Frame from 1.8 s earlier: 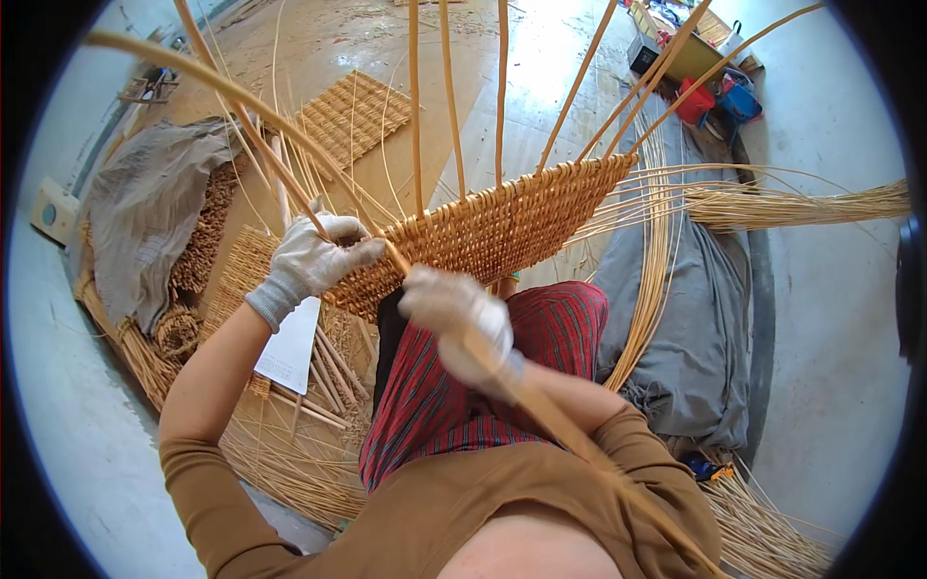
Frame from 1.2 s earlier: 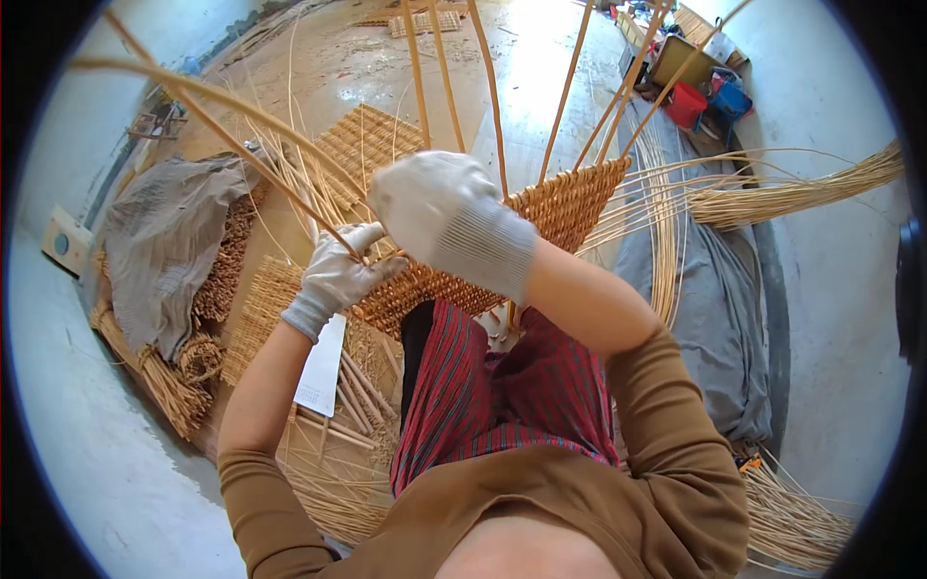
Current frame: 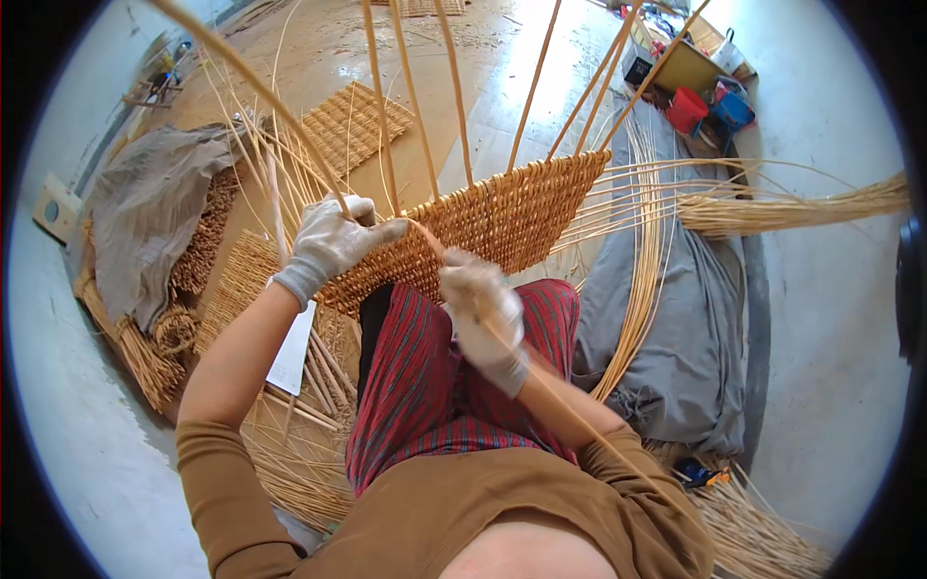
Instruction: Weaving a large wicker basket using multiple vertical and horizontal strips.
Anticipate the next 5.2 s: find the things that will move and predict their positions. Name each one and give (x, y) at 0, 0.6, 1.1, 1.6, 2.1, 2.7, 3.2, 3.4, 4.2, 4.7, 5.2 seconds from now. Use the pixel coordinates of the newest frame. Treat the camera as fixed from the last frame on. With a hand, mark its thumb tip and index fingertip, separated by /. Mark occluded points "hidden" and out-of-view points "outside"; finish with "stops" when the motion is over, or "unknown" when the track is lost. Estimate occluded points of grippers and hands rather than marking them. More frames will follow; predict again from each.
woven wicker basket panel with long stakes: (463, 232) (453, 237) (431, 252) (434, 250) (454, 238) (443, 253) (433, 257) (444, 252) (453, 243) (446, 248) (447, 256)
left hand: (407, 231)/(361, 233) (395, 241)/(377, 175) (379, 239)/(368, 205) (389, 257)/(348, 239) (397, 239)/(374, 225) (401, 248)/(388, 196) (396, 240)/(387, 209) (396, 239)/(388, 204) (430, 232)/(404, 224) (430, 235)/(419, 174) (432, 242)/(421, 199)
right hand: (452, 279)/(449, 276) (387, 138)/(391, 132) (283, 167)/(258, 120) (496, 200)/(494, 187) (452, 293)/(441, 286) (372, 152)/(379, 136) (282, 91)/(283, 42) (497, 141)/(494, 103) (525, 247)/(521, 230) (426, 138)/(413, 110) (336, 162)/(342, 137)

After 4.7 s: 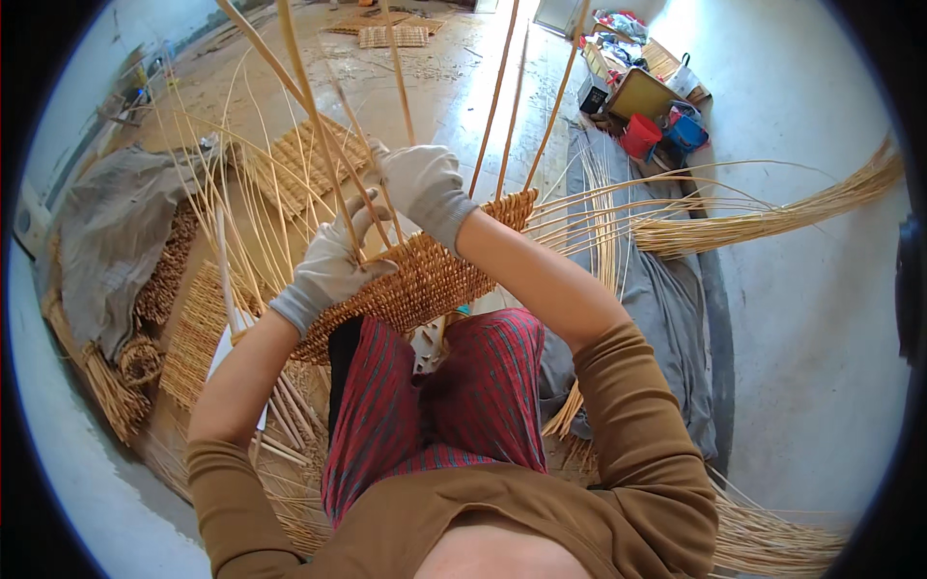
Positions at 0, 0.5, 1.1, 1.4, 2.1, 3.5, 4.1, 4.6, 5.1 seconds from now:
woven wicker basket panel with long stakes: (413, 278) (413, 286) (421, 275) (429, 273) (429, 275) (426, 275) (420, 282) (417, 278) (432, 274)
left hand: (397, 266)/(387, 206) (399, 272)/(387, 231) (392, 292)/(392, 230) (424, 263)/(390, 242) (430, 245)/(401, 230) (441, 242)/(409, 237) (432, 246)/(407, 195) (423, 247)/(420, 214) (419, 250)/(417, 221)
right hand: (393, 171)/(381, 143) (313, 193)/(316, 168) (498, 235)/(499, 239) (496, 231)/(504, 229) (481, 267)/(469, 249) (504, 226)/(517, 231) (432, 160)/(435, 157) (434, 193)/(434, 168) (544, 208)/(540, 200)

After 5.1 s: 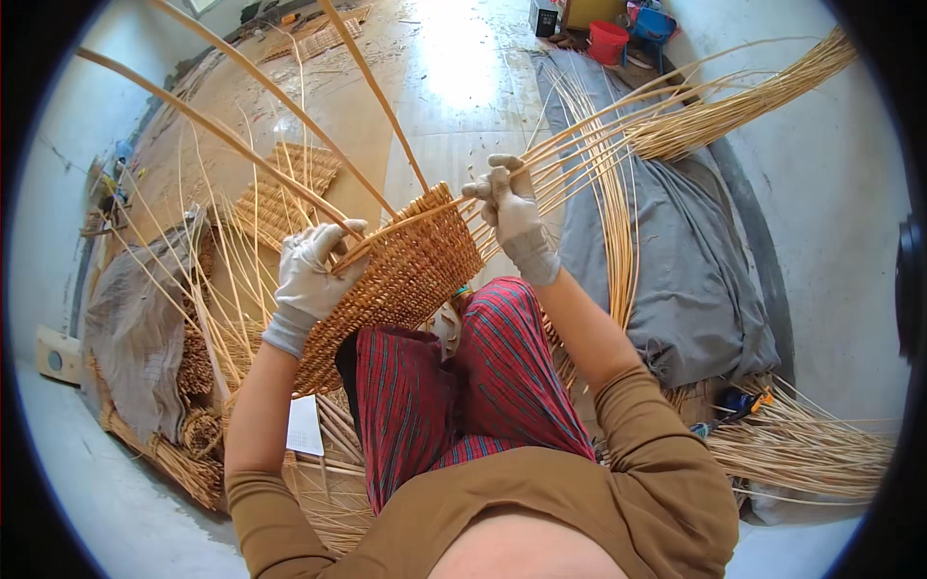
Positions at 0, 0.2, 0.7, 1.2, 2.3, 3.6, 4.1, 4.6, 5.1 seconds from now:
woven wicker basket panel with long stakes: (391, 282) (380, 291) (383, 287) (396, 275) (398, 273) (398, 271) (397, 274) (394, 273) (343, 282)
left hand: (369, 264)/(358, 237) (386, 252)/(345, 248) (386, 235)/(371, 226) (397, 242)/(381, 204) (413, 227)/(412, 193) (412, 218)/(399, 207) (418, 225)/(413, 187) (405, 237)/(405, 190) (332, 183)/(327, 174)
right hand: (491, 167)/(485, 158) (476, 178)/(472, 166) (449, 230)/(437, 218) (351, 177)/(342, 163) (436, 207)/(434, 189) (456, 213)/(467, 200) (382, 166)/(393, 168) (456, 128)/(451, 122) (430, 201)/(422, 202)

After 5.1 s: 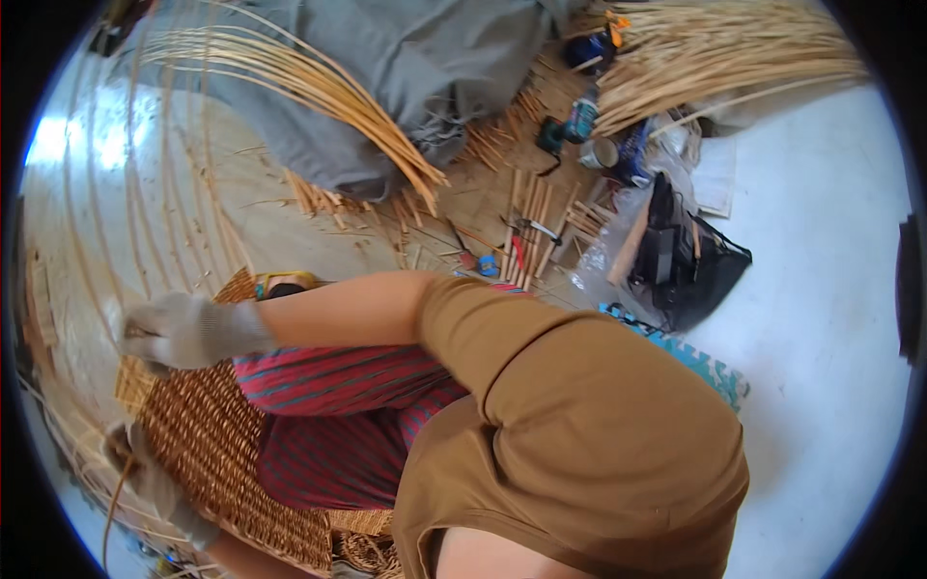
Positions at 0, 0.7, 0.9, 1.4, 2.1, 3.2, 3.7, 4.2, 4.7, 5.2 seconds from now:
woven wicker basket panel with long stakes: (217, 441) (196, 422) (187, 432) (209, 420) (204, 437) (195, 438) (194, 427) (187, 445) (182, 427) (208, 433)
thick pale wooden dowel: (511, 221) (511, 221) (511, 221) (513, 195) (93, 306) (91, 367) (90, 401) (80, 414) (90, 403) (93, 406)
red-handled pruning shears: (524, 234) (527, 235) (486, 208) (475, 207) stops
left hand: (132, 433)/(125, 433) (105, 417)/(105, 417) (99, 430)/(101, 430) (112, 414)/(114, 418) (144, 394)/(129, 405) (152, 395)/(117, 384) (145, 393)/(118, 384) (137, 406)/(128, 402) (122, 400)/(131, 412) (145, 403)/(131, 391)
right hand: (144, 358)/(148, 356) (545, 237)/(544, 232) (502, 225)/(508, 221) (504, 216)/(516, 215) (79, 299)/(46, 283) (66, 370)/(76, 381) (44, 235)/(43, 270) (70, 224)/(66, 249) (142, 216)/(133, 234) (192, 311)/(181, 327)

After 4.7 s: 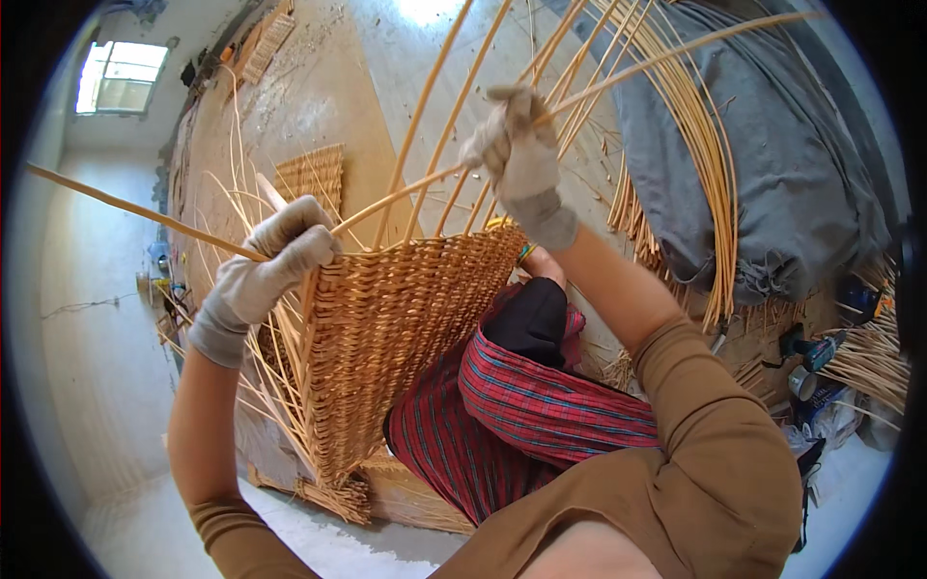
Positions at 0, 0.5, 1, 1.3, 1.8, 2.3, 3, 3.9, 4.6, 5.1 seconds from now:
woven wicker basket panel with long stakes: (384, 326) (383, 338) (375, 339) (375, 334) (379, 337) (378, 335) (382, 318) (363, 337) (369, 333) (375, 345)
thick pale wooden dowel: (275, 198) (270, 199) hidden hidden hidden hidden hidden (258, 207) (267, 201) (268, 225)
left hand: (331, 236)/(324, 253) (344, 256)/(336, 229) (328, 223)/(319, 212) (325, 220)/(318, 212) (335, 211)/(323, 203) (339, 214)/(328, 207) (350, 220)/(337, 218) (348, 226)/(341, 214) (348, 215)/(345, 203) (376, 254)/(334, 263)
right hand: (523, 100)/(487, 101) (470, 221)/(439, 220) (375, 235)/(387, 236) (359, 228)/(374, 227) (357, 222)/(360, 216) (428, 243)/(414, 236) (337, 214)/(324, 201) (291, 201)/(275, 174) (429, 264)/(438, 261) (468, 277)/(485, 260)

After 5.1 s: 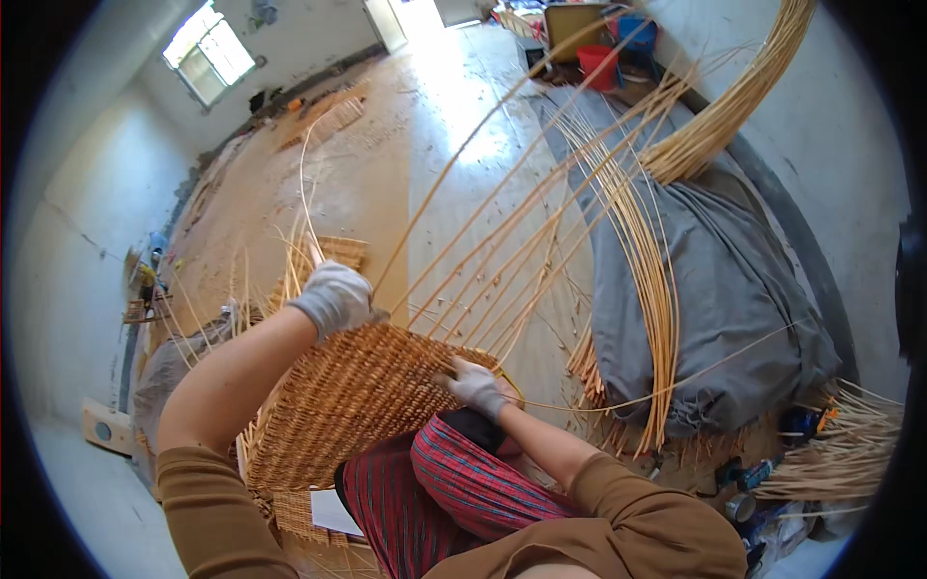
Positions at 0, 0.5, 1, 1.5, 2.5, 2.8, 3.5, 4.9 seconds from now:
woven wicker basket panel with long stakes: (348, 394) (307, 453) (312, 506) (423, 414) (420, 419) (401, 431) (400, 429) (393, 431)
thick pale wooden dowel: (317, 258) (83, 396) (201, 398) (263, 393) (260, 416) (259, 401) (264, 418) (256, 409)
left hand: (385, 317)/(350, 312) (218, 476)/(178, 478) (156, 516)/(146, 506) (319, 424)/(312, 421) (332, 432)/(322, 436) (334, 433)/(326, 426) (348, 432)/(336, 420) (357, 429)/(334, 405)
right hand: (439, 374)/(456, 368) (438, 319)/(445, 281) (500, 320)/(534, 233) (523, 289)/(532, 252) (535, 303)/(549, 266) (426, 373)/(430, 380) (403, 476)/(394, 474) (429, 360)/(438, 359)

